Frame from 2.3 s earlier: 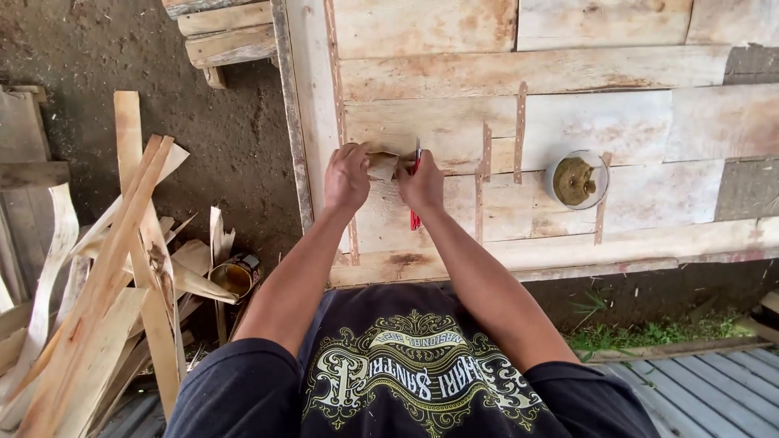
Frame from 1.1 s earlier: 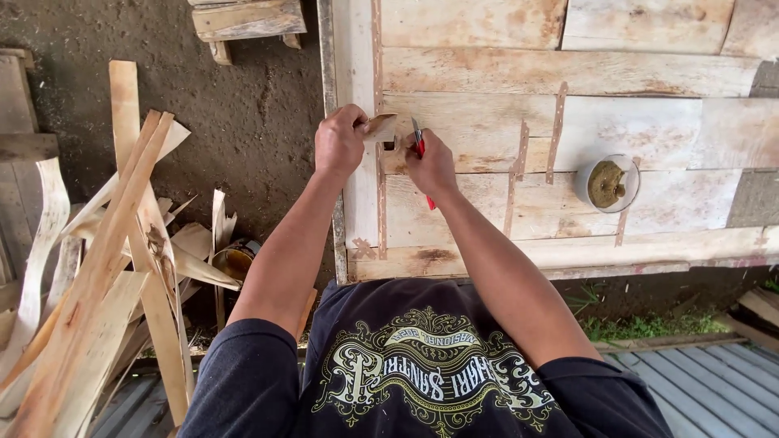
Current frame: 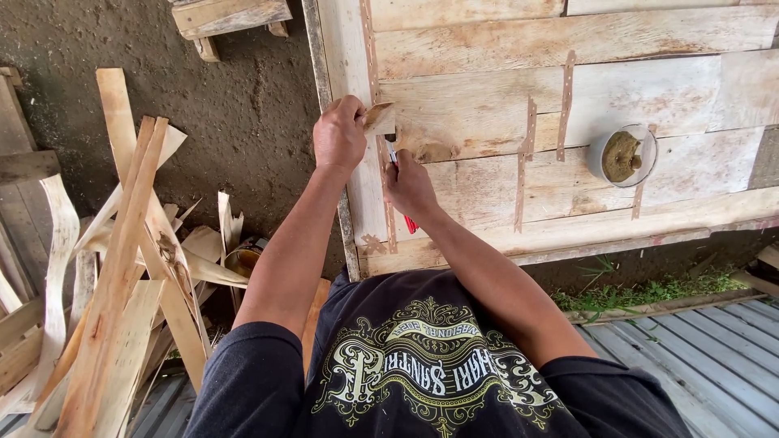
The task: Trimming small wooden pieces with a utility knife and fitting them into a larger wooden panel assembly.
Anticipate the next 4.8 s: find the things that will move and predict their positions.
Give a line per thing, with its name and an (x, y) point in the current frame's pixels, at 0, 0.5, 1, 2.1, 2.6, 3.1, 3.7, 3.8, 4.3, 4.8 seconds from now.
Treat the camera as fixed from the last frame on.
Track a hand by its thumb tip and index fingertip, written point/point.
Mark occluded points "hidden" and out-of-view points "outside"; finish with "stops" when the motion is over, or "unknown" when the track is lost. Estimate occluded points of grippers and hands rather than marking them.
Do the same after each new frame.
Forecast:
red utility knife: (400, 185) (403, 186) (403, 187) (485, 140) (489, 136) stops
right hand: (387, 166)/(393, 171) (389, 171)/(391, 175) (389, 172)/(392, 176) (418, 131)/(424, 128) stops

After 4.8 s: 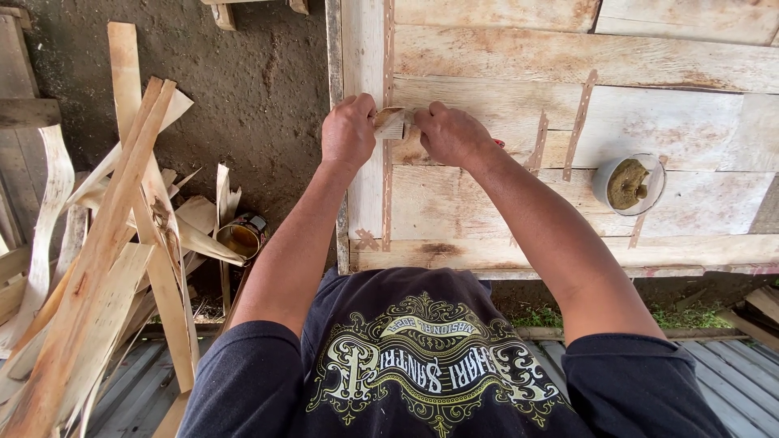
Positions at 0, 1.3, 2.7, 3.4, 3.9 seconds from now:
red utility knife: (498, 142) (427, 117) (427, 125) (421, 146) (421, 146)
small wood veneer patch: (388, 123) (387, 123) (390, 125) (386, 144) (387, 144)
left hand: (367, 122)/(368, 119) (369, 125)/(370, 120) (374, 142)/(371, 126) (379, 161)/(375, 160) (380, 163)/(376, 161)
right hand: (425, 133)/(427, 127) (428, 129)/(434, 128) (408, 122)/(408, 115) (397, 146)/(406, 140) (398, 145)/(405, 140)

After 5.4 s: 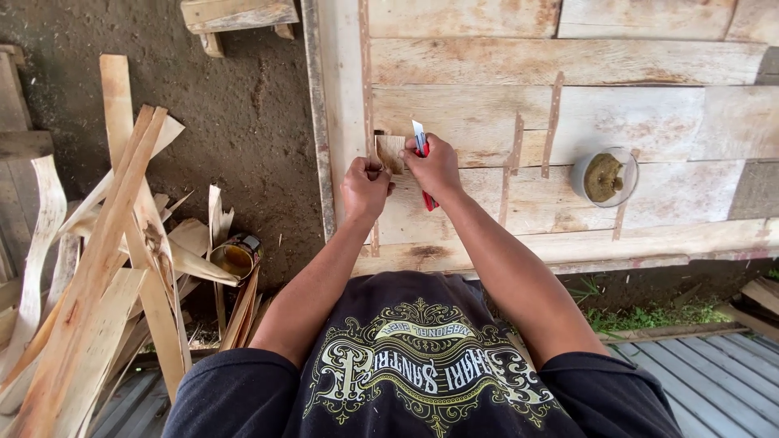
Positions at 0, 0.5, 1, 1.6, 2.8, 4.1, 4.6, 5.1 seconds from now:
red utility knife: (424, 153) (424, 164) (413, 159) (433, 175) (457, 142) (446, 143) stops
small wood veneer patch: (389, 153) (387, 142) (367, 133) (386, 124) (445, 132) (438, 126) stops
left hand: (387, 172)/(381, 169) (360, 146)/(366, 142) (343, 135)/(350, 129) (365, 124)/(372, 119) (435, 126)/(441, 124) (434, 146)/(436, 127) (427, 142)/(430, 132) (424, 142)/(432, 128)
right hand: (401, 154)/(407, 148) (405, 166)/(409, 159) (393, 161)/(400, 156) (426, 145)/(424, 153) (456, 151)/(460, 155) (447, 151)/(452, 151) (443, 152)/(446, 150) (444, 160)/(448, 158)

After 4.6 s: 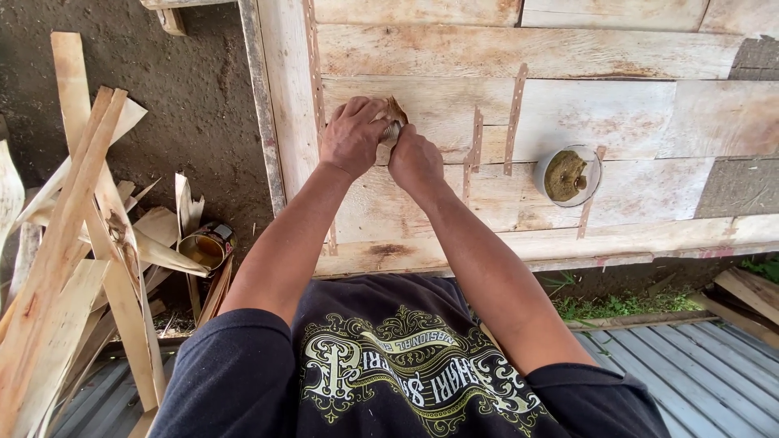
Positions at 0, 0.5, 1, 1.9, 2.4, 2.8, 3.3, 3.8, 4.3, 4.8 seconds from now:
red utility knife: (397, 131) (399, 136) (406, 147) (399, 136) (400, 143) (416, 149) (428, 161) (459, 165) (431, 172) (440, 173)
small wood veneer patch: (392, 120) (393, 121) (393, 122) (392, 121) (394, 121) (393, 120) (405, 109) (387, 110) (409, 123) (393, 117)
left hand: (383, 137)/(386, 127) (380, 137)/(388, 122) (380, 139)/(387, 123) (383, 137)/(390, 121) (379, 139)/(388, 123) (379, 141)/(390, 126) (395, 119)/(398, 130) (379, 122)/(388, 127) (401, 133)/(409, 144) (382, 127)/(389, 134)
right hand: (400, 147)/(404, 145) (400, 156)/(405, 154) (404, 160)/(409, 164) (398, 148)/(403, 147) (400, 163)/(408, 162) (394, 135)/(410, 131) (408, 129)/(414, 133) (455, 128)/(463, 132) (409, 142)/(414, 143) (435, 139)/(435, 144)

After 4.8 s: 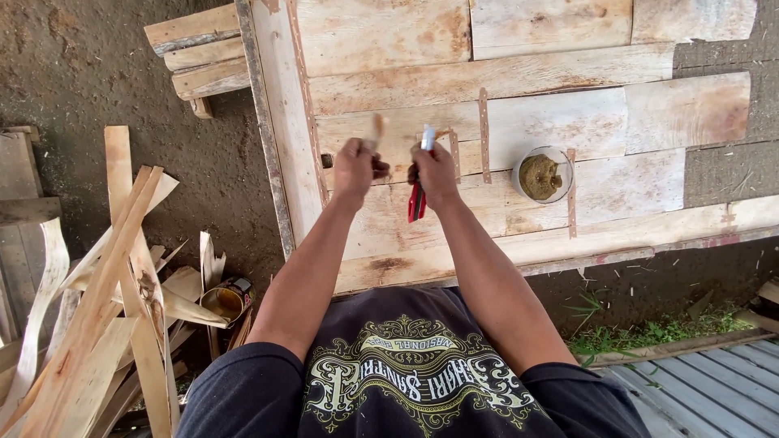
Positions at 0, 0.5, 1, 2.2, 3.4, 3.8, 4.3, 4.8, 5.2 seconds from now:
red utility knife: (421, 178) (405, 188) (372, 194) (360, 162) (339, 214) (342, 221) (343, 224) (347, 239) (350, 188)
small wood veneer patch: (374, 134) (371, 181) (334, 170) (328, 160) (317, 158) (315, 157) (316, 156) (322, 155) (324, 158)
left hand: (365, 143)/(372, 148) (360, 185)/(363, 178) (315, 179)/(313, 170) (316, 175)/(311, 162) (308, 158)/(305, 167) (307, 156)/(303, 167) (306, 156)/(302, 166) (308, 156)/(302, 168) (314, 164)/(306, 165)
right hand: (412, 148)/(413, 154) (382, 168)/(386, 167) (350, 178)/(356, 176) (344, 154)/(344, 150) (322, 171)/(330, 176) (322, 172)/(334, 177) (316, 173)/(335, 178) (325, 193)/(333, 193) (335, 160)/(349, 158)

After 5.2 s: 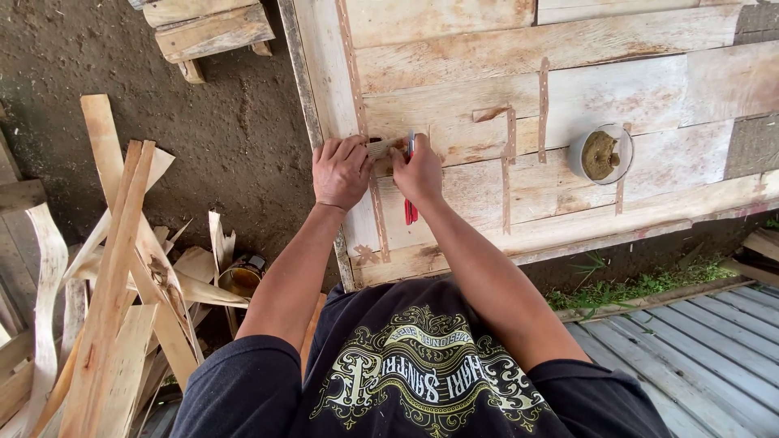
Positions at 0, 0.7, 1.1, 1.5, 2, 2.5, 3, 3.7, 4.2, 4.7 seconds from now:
red utility knife: (410, 180) (417, 166) (417, 168) (416, 167) (416, 168) (445, 161) (450, 166) (443, 162) (454, 203) (458, 204)
small wood veneer patch: (382, 148) (381, 143) (382, 144) (381, 145) (382, 145) (416, 132) (437, 127) stops
left hand: (372, 156)/(363, 157) (370, 152)/(368, 147) (370, 153)/(369, 127) (371, 150)/(366, 122) (372, 153)/(369, 125) (397, 139)/(400, 117) (435, 131)/(431, 119) (432, 120)/(430, 127) stops
right hand: (395, 150)/(407, 147) (400, 135)/(407, 136) (400, 139)/(407, 138) (396, 140)/(406, 136) (399, 139)/(406, 136) (435, 133)/(441, 122) (441, 140)/(446, 143) (434, 141)/(440, 141) (434, 144)/(438, 145) (441, 141)/(444, 145)

